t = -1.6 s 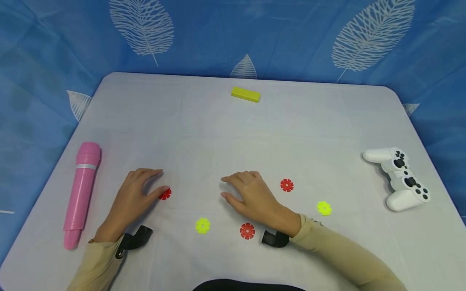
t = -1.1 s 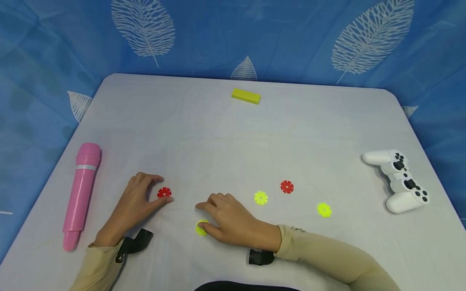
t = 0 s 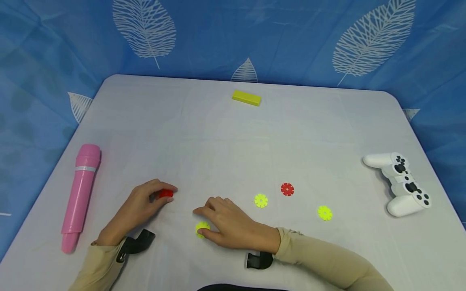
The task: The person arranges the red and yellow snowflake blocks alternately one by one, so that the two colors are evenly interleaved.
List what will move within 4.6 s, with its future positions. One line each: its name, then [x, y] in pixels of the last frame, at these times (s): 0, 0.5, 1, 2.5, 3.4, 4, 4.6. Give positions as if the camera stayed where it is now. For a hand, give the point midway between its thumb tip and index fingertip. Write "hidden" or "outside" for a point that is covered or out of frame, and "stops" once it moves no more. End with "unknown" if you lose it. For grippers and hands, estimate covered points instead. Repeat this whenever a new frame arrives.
red snowflake block: [166, 194] [186, 174] [204, 151] stops
yellow snowflake block: [202, 230] [202, 230] [202, 230] [202, 230] [203, 233] [200, 239] [206, 229]
left hand: [175, 197] [195, 178] [212, 152] [208, 152] stops
right hand: [197, 224] [200, 227] [200, 229] [201, 230] [201, 236] [198, 243] [203, 235]

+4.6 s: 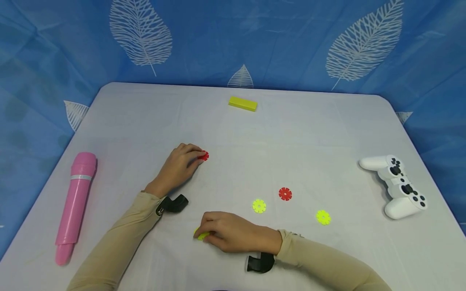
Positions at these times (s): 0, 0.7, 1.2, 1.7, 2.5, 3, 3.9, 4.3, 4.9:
yellow snowflake block: [203, 235] [223, 185] [224, 159] [216, 151] [214, 152] [214, 153] [217, 155] stops
left hand: [205, 158] [205, 158] [205, 158] [205, 158] [204, 158] [204, 158] [219, 163] [217, 162] [221, 157]
right hand: [200, 242] [223, 187] [225, 160] [216, 148] [214, 152] [214, 153] [243, 175] [257, 189] [265, 204]

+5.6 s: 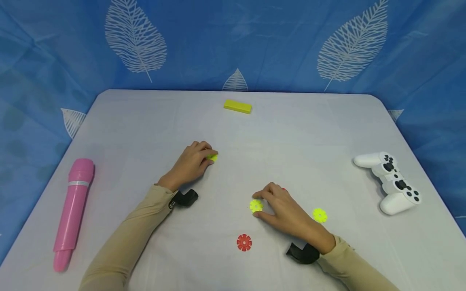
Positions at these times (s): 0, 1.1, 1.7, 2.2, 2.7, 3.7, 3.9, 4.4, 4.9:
red snowflake block: [244, 242] [244, 242] [243, 245] [244, 246] [245, 243] [247, 236] [247, 229] [252, 194] [238, 165]
right hand: [256, 208] [238, 250] [239, 252] [238, 253] [238, 258] [240, 244] [242, 234] [249, 195] [234, 164]

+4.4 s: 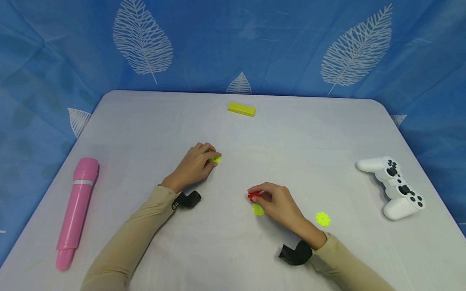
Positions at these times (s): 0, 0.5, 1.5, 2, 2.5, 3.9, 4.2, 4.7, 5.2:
red snowflake block: [255, 196] [241, 167] [227, 155] stops
left hand: [220, 159] [220, 160] [220, 160] [219, 160] [220, 161] [230, 159] stops
right hand: [252, 197] [238, 166] [227, 155] [226, 155] [228, 155] [260, 208] [259, 211] stops

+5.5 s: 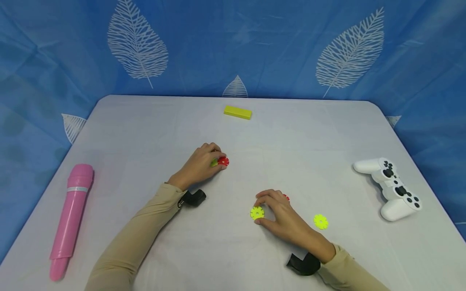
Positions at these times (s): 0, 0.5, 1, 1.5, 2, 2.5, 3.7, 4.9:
yellow snowflake block: [257, 213] [257, 213] [259, 217] [258, 217] [259, 214] [259, 207] [236, 157] [233, 162]
right hand: [257, 217] [254, 218] [252, 223] [252, 222] [253, 220] [254, 210] [232, 157] [233, 176]

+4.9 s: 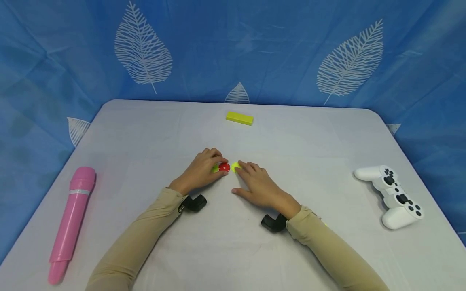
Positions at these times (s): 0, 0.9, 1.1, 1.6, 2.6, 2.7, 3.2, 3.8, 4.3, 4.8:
left hand: [228, 168] [231, 168] [235, 169] [243, 170] stops
right hand: [235, 181] [245, 185] [254, 189] [284, 197] [285, 208] [285, 208] [286, 209] [284, 210] [278, 212] [279, 214]

